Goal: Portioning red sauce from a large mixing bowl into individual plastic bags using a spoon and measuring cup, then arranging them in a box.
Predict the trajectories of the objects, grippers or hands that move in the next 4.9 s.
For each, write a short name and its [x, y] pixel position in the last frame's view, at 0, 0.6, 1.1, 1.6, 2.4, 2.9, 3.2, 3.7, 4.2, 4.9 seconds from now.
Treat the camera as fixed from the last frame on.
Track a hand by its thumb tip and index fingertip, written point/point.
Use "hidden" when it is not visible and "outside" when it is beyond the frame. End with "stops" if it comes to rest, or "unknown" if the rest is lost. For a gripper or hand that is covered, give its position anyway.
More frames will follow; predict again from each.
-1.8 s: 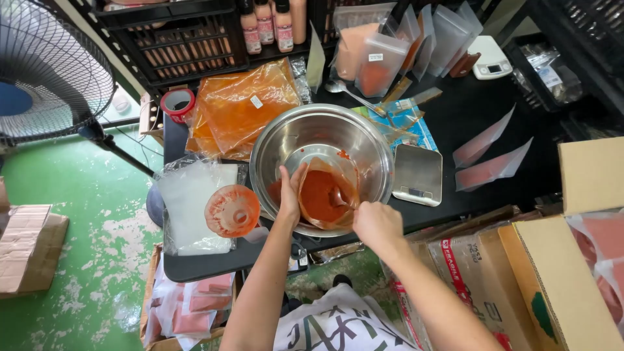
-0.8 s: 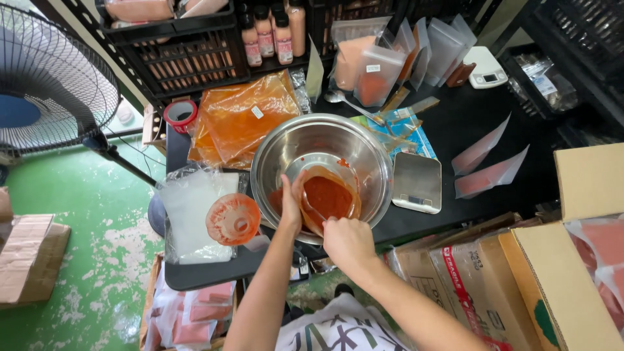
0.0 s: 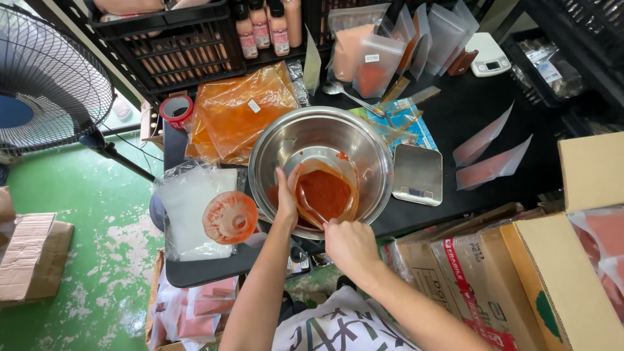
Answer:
metal spoon: [318, 214] [345, 204] [314, 216] [333, 200] [340, 214] [326, 202] [346, 192] [332, 205] [353, 200] [342, 208]
left hand: [275, 165]/[303, 161] [277, 168]/[303, 162] [273, 169]/[297, 161] [271, 175]/[293, 163] [276, 186]/[299, 181] [278, 181]/[301, 177] [274, 180]/[297, 178] [279, 174]/[303, 175] [278, 178]/[299, 178] [284, 173]/[305, 175]
right hand: [325, 229]/[336, 236] [350, 217]/[364, 226] [322, 230]/[332, 233] [338, 217]/[352, 231] [349, 222]/[352, 236] [327, 211]/[340, 220] [349, 201]/[363, 211] [335, 212]/[348, 218] [360, 204]/[371, 209] [344, 216]/[353, 224]

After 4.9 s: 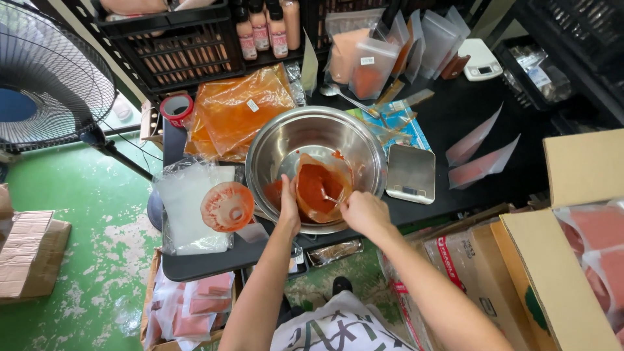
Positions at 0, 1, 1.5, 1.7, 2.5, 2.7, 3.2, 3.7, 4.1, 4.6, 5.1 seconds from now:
metal spoon: [336, 201] [338, 187] [340, 189] [344, 186] [337, 197] [335, 199] [336, 186] [348, 188] [323, 215] [320, 215] [326, 191]
left hand: [280, 164]/[301, 168] [273, 168]/[296, 172] [273, 172]/[296, 173] [272, 174]/[295, 175] [277, 173]/[296, 175] [278, 172]/[296, 173] [276, 175]/[294, 176] [276, 177]/[295, 176] [269, 179]/[292, 173] [280, 176]/[294, 168] [276, 176]/[293, 168]
right hand: [339, 208]/[348, 216] [343, 200]/[348, 205] [346, 192]/[355, 199] [351, 188]/[361, 194] [333, 204]/[336, 206] [333, 202]/[345, 201] [340, 188]/[351, 189] [356, 194]/[367, 192] [334, 229]/[343, 230] [332, 231]/[335, 230] [335, 203]/[345, 206]

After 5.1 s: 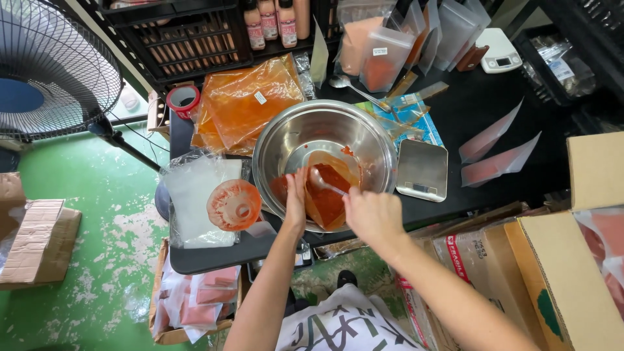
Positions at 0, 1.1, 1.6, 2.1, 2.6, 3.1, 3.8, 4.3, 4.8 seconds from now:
metal spoon: [335, 190] [340, 190] [326, 206] [343, 191] [331, 209] [330, 210] [322, 202] [319, 210] [327, 203]
right hand: [345, 203]/[355, 206] [345, 203]/[357, 210] [331, 217]/[343, 222] [351, 202]/[363, 210] [336, 221]/[347, 230] [336, 222]/[347, 230] [325, 214]/[335, 220] [325, 224]/[334, 228] [330, 215]/[342, 225]

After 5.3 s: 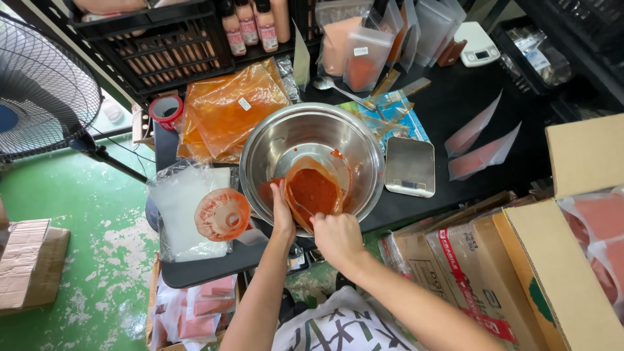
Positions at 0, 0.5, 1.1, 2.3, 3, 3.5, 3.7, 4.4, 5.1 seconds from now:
metal spoon: [308, 213] [329, 205] [309, 201] [314, 190] [329, 206] [320, 187] [308, 198] [342, 203] [316, 201]
left hand: [269, 172]/[285, 169] [267, 166]/[293, 163] [268, 167]/[289, 163] [274, 163]/[297, 161] [263, 161]/[284, 157] [273, 157]/[299, 158] [272, 154]/[294, 154] [263, 176]/[288, 176] [267, 172]/[286, 173]
right hand: [313, 224]/[320, 227] [336, 217]/[348, 225] [313, 211]/[325, 218] [316, 200]/[328, 208] [336, 218]/[347, 227] [325, 200]/[336, 206] [314, 212]/[321, 215] [352, 214]/[358, 220] [324, 207]/[335, 212]

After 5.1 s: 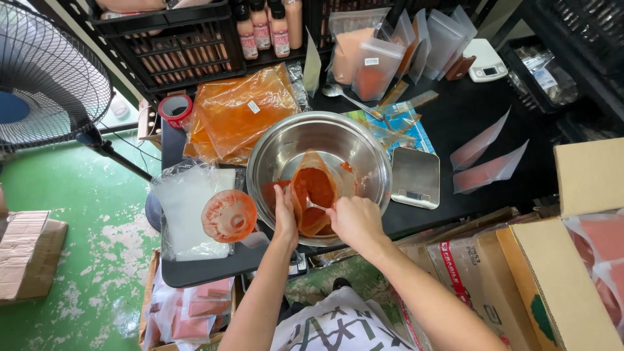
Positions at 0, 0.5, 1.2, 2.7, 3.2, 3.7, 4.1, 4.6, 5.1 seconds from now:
metal spoon: [322, 208] [340, 187] [337, 213] [283, 226] [287, 233] [334, 211] [334, 221] [347, 208] [284, 225]
red-stained funnel with clear pouch: [229, 216] [229, 216] [235, 217] [257, 214] [259, 214] [255, 215] [254, 215] [257, 210] [252, 216]
left hand: [275, 177]/[292, 178] [280, 202]/[278, 189] [276, 238]/[220, 223] [281, 231]/[230, 206] [283, 233]/[232, 207] [281, 233]/[230, 207] [278, 233]/[230, 207] stops
right hand: [329, 214]/[340, 220] [354, 208]/[349, 201] [361, 208]/[347, 209] [305, 245]/[294, 236] [313, 250]/[303, 243] [344, 226]/[339, 220] [364, 228]/[351, 221] [392, 215]/[375, 212] [310, 250]/[301, 236]

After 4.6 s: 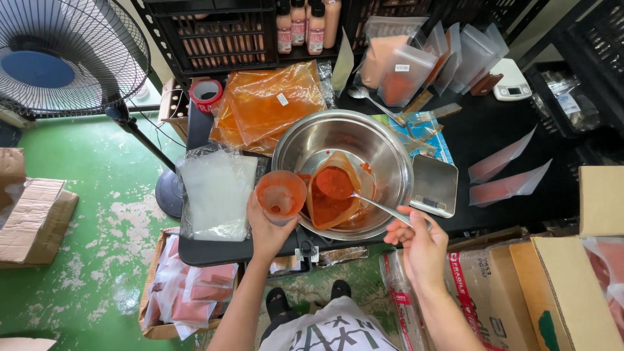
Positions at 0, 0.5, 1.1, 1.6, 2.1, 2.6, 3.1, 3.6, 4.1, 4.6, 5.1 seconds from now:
metal spoon: [371, 202] [313, 209] [361, 197] [344, 224] [371, 216] [332, 209] [305, 230] [342, 240] [534, 218] [534, 169] [542, 165]
red-stained funnel with clear pouch: [281, 195] [277, 200] [276, 198] [278, 197] [280, 195] [279, 198] [273, 206] [306, 228] [473, 191] [489, 148] [498, 142]
left hand: [299, 217]/[257, 188] [297, 217]/[259, 189] [296, 221]/[254, 189] [296, 217]/[256, 188] [298, 217]/[257, 187] [298, 217]/[257, 188] [293, 220]/[255, 192] [317, 256]/[302, 210] [473, 226]/[459, 177] [487, 176]/[467, 116] [489, 167]/[499, 104]
right hand: [416, 213]/[398, 209] [337, 236]/[328, 222] [380, 216]/[371, 210] [362, 232]/[350, 228] [404, 230]/[390, 225] [367, 220]/[351, 215] [322, 254]/[312, 242] [359, 253]/[350, 243] [557, 228]/[542, 224] [539, 186]/[533, 175] [551, 176]/[541, 167]

